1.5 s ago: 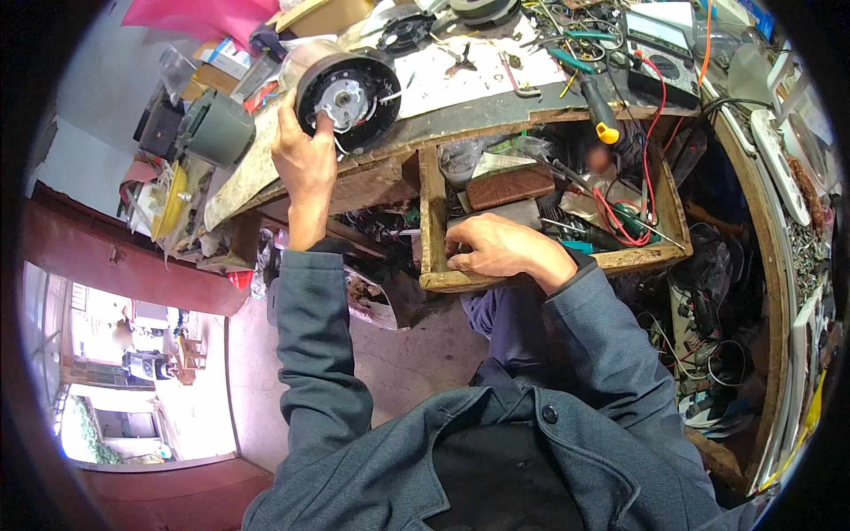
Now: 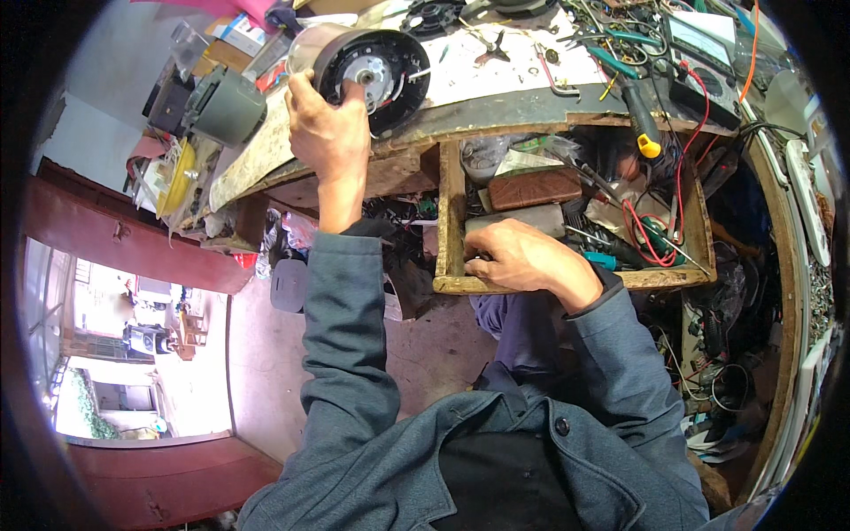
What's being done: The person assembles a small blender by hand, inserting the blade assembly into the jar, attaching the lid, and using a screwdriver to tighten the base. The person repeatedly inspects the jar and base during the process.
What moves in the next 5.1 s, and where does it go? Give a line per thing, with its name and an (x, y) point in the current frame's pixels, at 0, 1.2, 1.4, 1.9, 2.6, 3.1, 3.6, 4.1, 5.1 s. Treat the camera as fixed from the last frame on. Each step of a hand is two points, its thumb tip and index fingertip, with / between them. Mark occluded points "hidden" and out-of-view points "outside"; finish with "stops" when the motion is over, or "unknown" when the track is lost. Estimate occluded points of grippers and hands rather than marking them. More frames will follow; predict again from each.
left hand: (351, 76)/(312, 74) (351, 93)/(315, 75) (360, 89)/(315, 77) (363, 88)/(316, 81) (355, 91)/(314, 79) (355, 83)/(320, 54) stops

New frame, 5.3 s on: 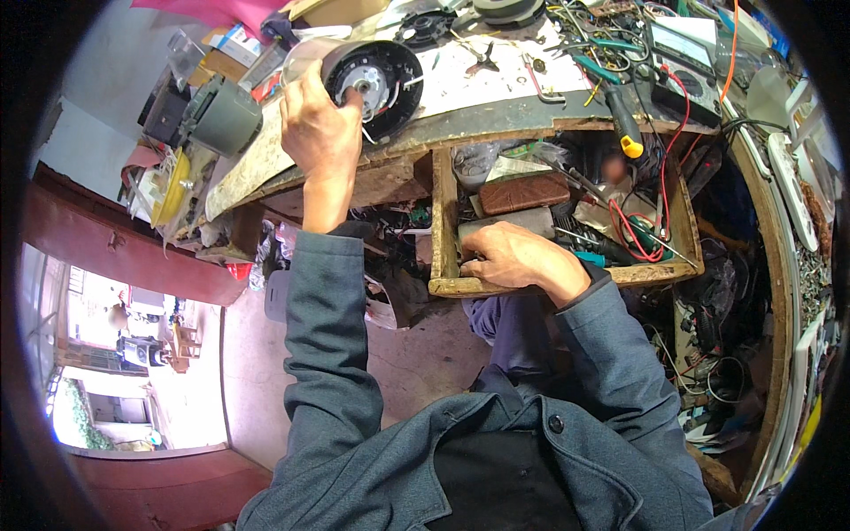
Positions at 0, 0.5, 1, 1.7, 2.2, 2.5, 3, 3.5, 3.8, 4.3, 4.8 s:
left hand: (351, 89)/(318, 62) (346, 90)/(319, 63) (349, 89)/(318, 64) (343, 93)/(316, 64) (330, 99)/(308, 69) (330, 100)/(306, 71) (334, 101)/(308, 74) (335, 101)/(308, 76) (336, 101)/(307, 78) (338, 99)/(304, 84) (337, 103)/(303, 87)

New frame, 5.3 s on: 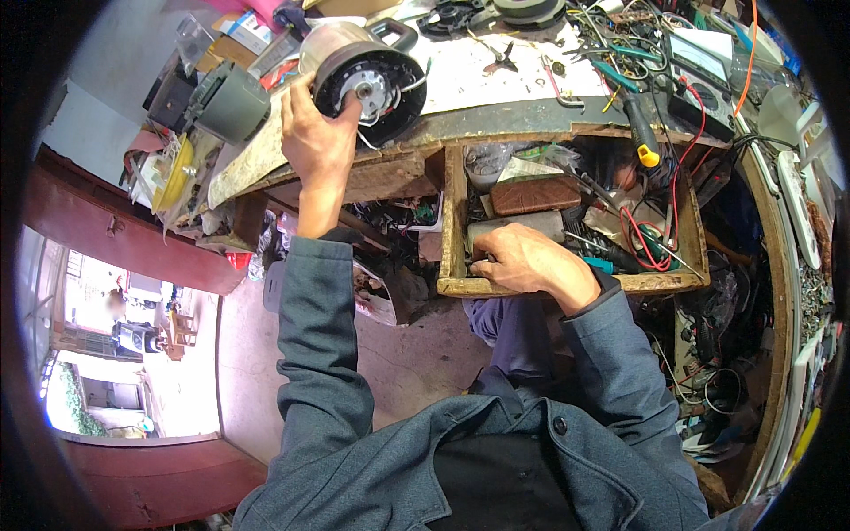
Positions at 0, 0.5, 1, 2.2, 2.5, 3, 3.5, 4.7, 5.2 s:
left hand: (350, 92)/(316, 75) (349, 94)/(316, 76) (360, 95)/(316, 77) (354, 97)/(316, 76) (355, 98)/(317, 78) (354, 97)/(315, 79) (352, 96)/(317, 79) (320, 44)/(314, 46) (314, 70)/(307, 87)

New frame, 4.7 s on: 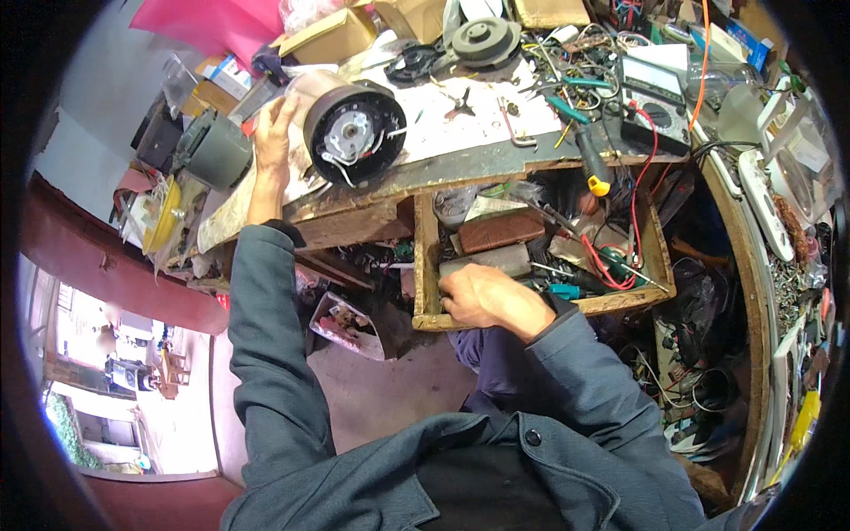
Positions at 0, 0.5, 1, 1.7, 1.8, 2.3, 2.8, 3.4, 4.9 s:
clear blender jar with black base and handle: (345, 123) (340, 131) (351, 112) (427, 238) (432, 246) (462, 248) (477, 253) (492, 252) (485, 252)
left hand: (294, 99)/(289, 98) (291, 120)/(286, 136) (250, 53)/(244, 89) (468, 336)/(440, 350) (478, 344)/(447, 361) (525, 369)/(457, 370) (538, 358)/(480, 367) (535, 362)/(478, 372) (515, 366)/(448, 366)
right hand: (447, 301)/(455, 296) (448, 302)/(454, 296) (451, 298)/(458, 293) (461, 309)/(465, 300) (464, 312)/(468, 303) (469, 316)/(470, 306) (465, 311)/(464, 300) (450, 304)/(448, 294) (447, 303)/(440, 295)

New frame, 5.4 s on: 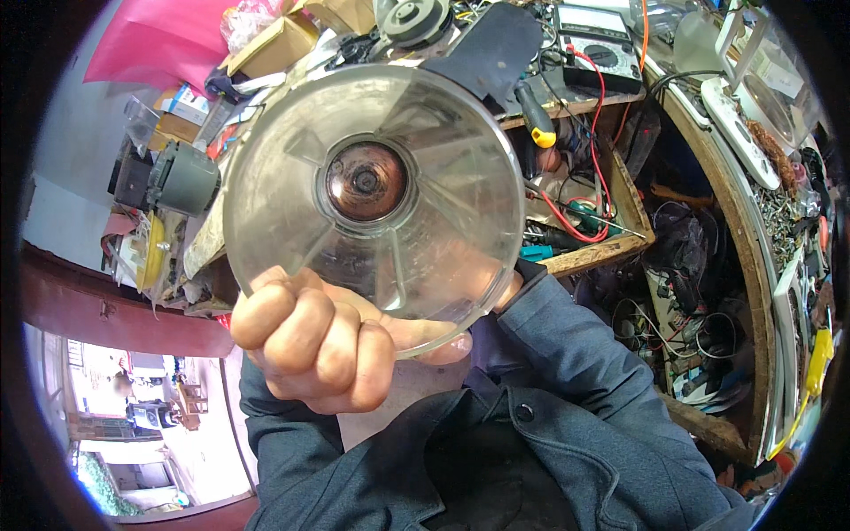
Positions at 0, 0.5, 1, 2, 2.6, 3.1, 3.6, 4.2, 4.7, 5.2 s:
clear blender jar with black base and handle: (372, 202) (364, 198) (390, 189) (428, 173) (430, 170) (423, 173) (422, 160) (422, 179) (433, 181) (422, 171)
left hand: (463, 334)/(368, 328) (459, 324)/(357, 324) (475, 322)/(368, 311) (488, 304)/(386, 286) (486, 303)/(386, 277) (467, 310)/(373, 278) (469, 307)/(366, 258) (479, 321)/(371, 287) (480, 313)/(384, 293) (422, 299)/(375, 266)

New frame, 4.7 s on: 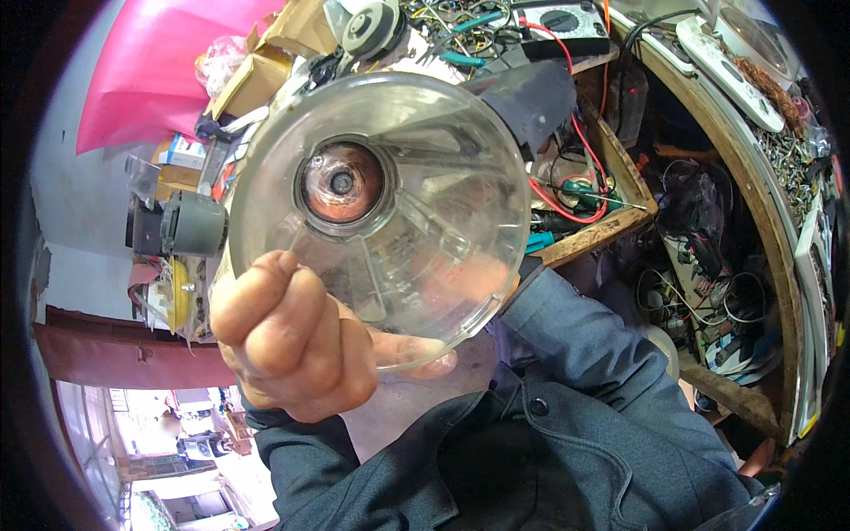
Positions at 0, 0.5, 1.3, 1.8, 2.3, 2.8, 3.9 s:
clear blender jar with black base and handle: (372, 210) (361, 202) (326, 218) (319, 234) (319, 249) (318, 255) (315, 212)
left hand: (442, 330)/(345, 325) (384, 323)/(330, 302) (410, 345)/(308, 323) (405, 356)/(311, 336) (400, 352)/(312, 345) (390, 359)/(312, 350) (331, 302)/(294, 320)
right hand: (414, 288)/(404, 268) (426, 289)/(417, 281) (427, 278)/(433, 271) (429, 285)/(428, 273) (425, 279)/(427, 268) (421, 272)/(418, 269) (389, 236)/(378, 221)

